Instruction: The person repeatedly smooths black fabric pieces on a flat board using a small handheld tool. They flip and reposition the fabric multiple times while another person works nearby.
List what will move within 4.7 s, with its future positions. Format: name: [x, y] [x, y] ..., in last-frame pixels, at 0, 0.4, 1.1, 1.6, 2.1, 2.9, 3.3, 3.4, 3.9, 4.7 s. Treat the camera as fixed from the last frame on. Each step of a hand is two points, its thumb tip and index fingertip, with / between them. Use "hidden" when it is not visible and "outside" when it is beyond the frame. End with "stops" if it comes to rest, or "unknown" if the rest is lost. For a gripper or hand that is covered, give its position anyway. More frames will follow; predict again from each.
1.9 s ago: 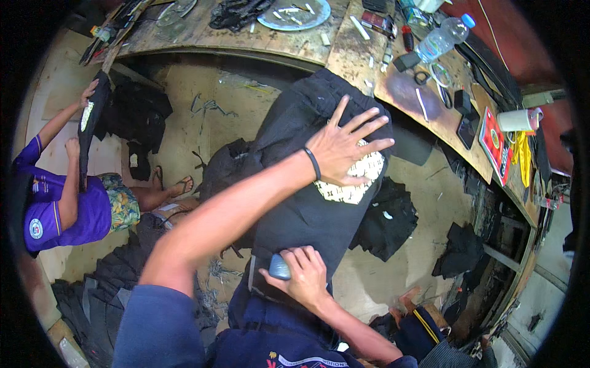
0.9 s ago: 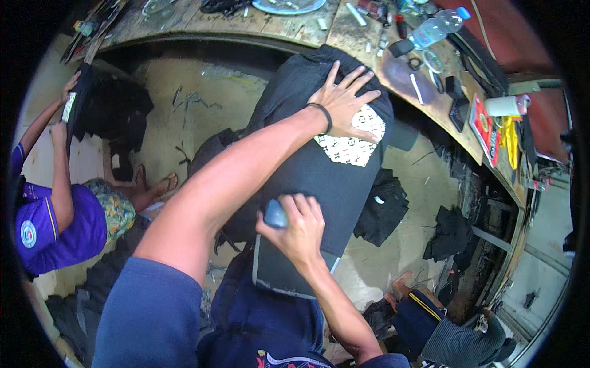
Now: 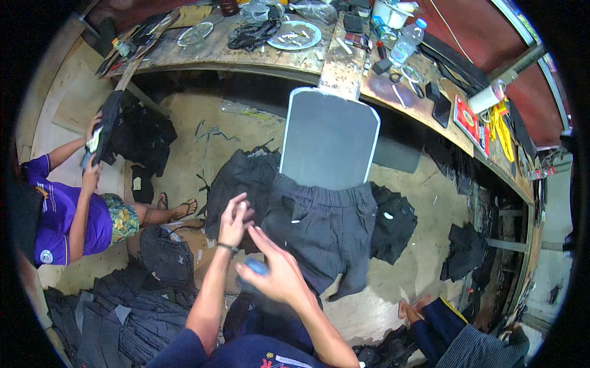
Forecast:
small blue handheld smoothing block: [256, 268] [337, 176] [353, 165] [362, 157] [306, 156] [328, 128] [327, 172] [320, 209] [352, 232] [358, 309]
black shorts with patterned white pocket: [321, 230] [324, 191] [330, 188] [328, 174] [333, 175] [331, 188] [334, 181] [334, 178] [321, 201] [386, 222]
left hand: [246, 210]/[247, 203] [300, 131]/[291, 143] [328, 147]/[312, 146] [331, 138]/[316, 109] [346, 128]/[336, 77] [345, 123]/[332, 73] [346, 123]/[333, 75] [346, 121]/[334, 74] [283, 196]/[283, 186] [276, 238]/[270, 225]
right hand: [245, 272]/[260, 226] [328, 172]/[350, 149] [353, 144]/[366, 133] [363, 137]/[372, 132] [295, 163]/[309, 152] [312, 161]/[324, 153] [316, 191]/[331, 182] [313, 199]/[330, 190] [350, 219]/[353, 224] [361, 295]/[373, 296]

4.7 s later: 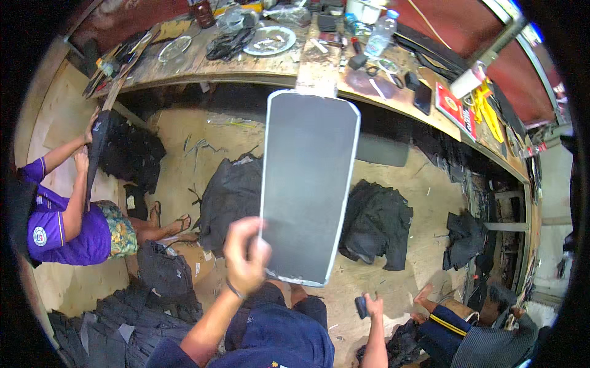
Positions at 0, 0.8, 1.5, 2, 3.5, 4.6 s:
small blue handheld smoothing block: [361, 307] [329, 313] [338, 295] [337, 281] [298, 146] [349, 119]
black shorts with white pocket: [232, 198] [238, 201] [282, 274] [295, 246] [295, 165] [305, 164]
left hand: [265, 240]/[258, 228] [228, 226]/[229, 220] [262, 271]/[239, 260] [316, 260]/[312, 224] [345, 125]/[328, 107] [314, 112]/[294, 91]
right hand: [362, 293]/[376, 293] [317, 311]/[330, 295] [326, 296]/[332, 283] [325, 256]/[335, 243] [289, 160]/[300, 145] [347, 110]/[354, 109]

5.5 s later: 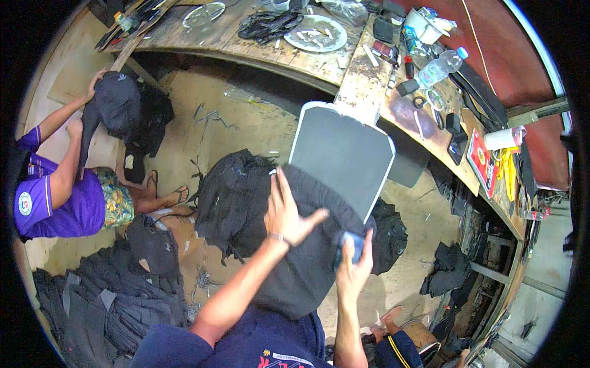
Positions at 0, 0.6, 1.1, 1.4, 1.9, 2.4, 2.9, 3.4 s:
small blue handheld smoothing block: [349, 247] [313, 205] [316, 180] [332, 189] [334, 237] [338, 164] [383, 186] [371, 215]
black shorts with white pocket: [304, 239] [333, 182] [330, 187] [331, 183] [338, 180] [333, 174] [332, 183] [331, 187]
left hand: [330, 211]/[278, 167] [366, 151]/[366, 103] [363, 144]/[345, 114] [361, 138]/[356, 88] [364, 136]/[355, 79] [367, 136]/[362, 86] [360, 127]/[347, 88] [277, 220]/[272, 213]
right hand: [345, 234]/[366, 225] [298, 201]/[313, 190] [297, 214]/[310, 203] [310, 220]/[325, 210] [328, 226]/[342, 215] [326, 181]/[342, 168] [382, 165]/[385, 177] [370, 192]/[373, 189]

